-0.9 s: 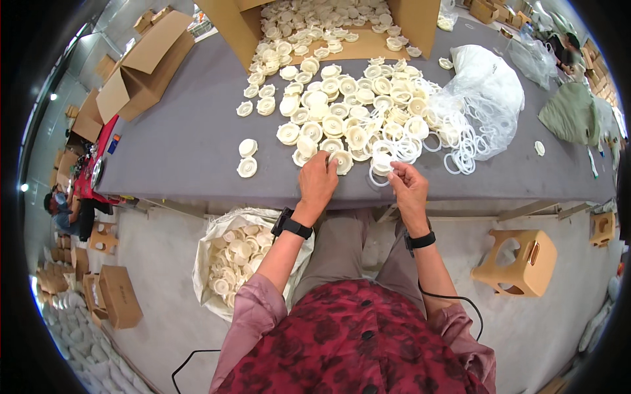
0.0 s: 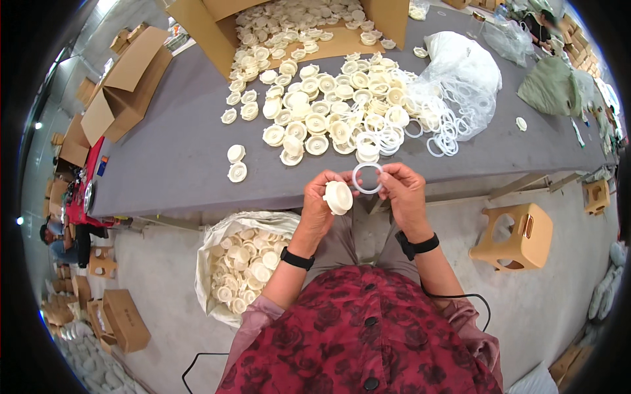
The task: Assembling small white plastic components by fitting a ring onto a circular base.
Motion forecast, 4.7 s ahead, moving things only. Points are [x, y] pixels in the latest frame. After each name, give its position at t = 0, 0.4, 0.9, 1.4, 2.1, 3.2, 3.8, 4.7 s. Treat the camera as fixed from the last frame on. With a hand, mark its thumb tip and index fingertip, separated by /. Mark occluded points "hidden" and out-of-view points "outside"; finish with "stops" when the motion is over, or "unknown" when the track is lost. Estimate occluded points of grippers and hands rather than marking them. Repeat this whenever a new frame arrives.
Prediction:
cream circular plastic base: [338, 197] [340, 203] [341, 206] [341, 195] [347, 195] [352, 199] [355, 199] [355, 192]
thin white plastic ring: [368, 178] [349, 200] [347, 205] [344, 194] [348, 192] [352, 197] [355, 198] [355, 193]
left hand: [346, 187]/[344, 182] [347, 194]/[344, 187] [346, 200]/[345, 189] [339, 193]/[337, 185] [342, 193]/[338, 183] [347, 198]/[348, 191] [346, 202]/[343, 192] [346, 205]/[339, 181]
right hand: [381, 177]/[378, 172] [361, 194]/[358, 189] [354, 200]/[352, 190] [348, 212]/[353, 197] [359, 202]/[362, 189] [365, 202]/[364, 189] [368, 205]/[368, 198] [365, 200]/[366, 185]

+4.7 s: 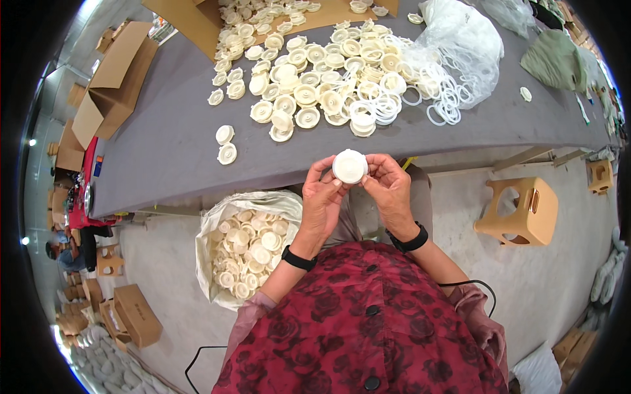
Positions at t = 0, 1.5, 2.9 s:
cream circular plastic base: [350, 166] [356, 180] [353, 187]
thin white plastic ring: [350, 167] [356, 181] [353, 188]
left hand: [341, 181]/[332, 155] [341, 189]/[343, 170] [346, 193]/[346, 177]
right hand: [362, 175]/[362, 158] [372, 173]/[364, 168] [370, 180]/[367, 176]

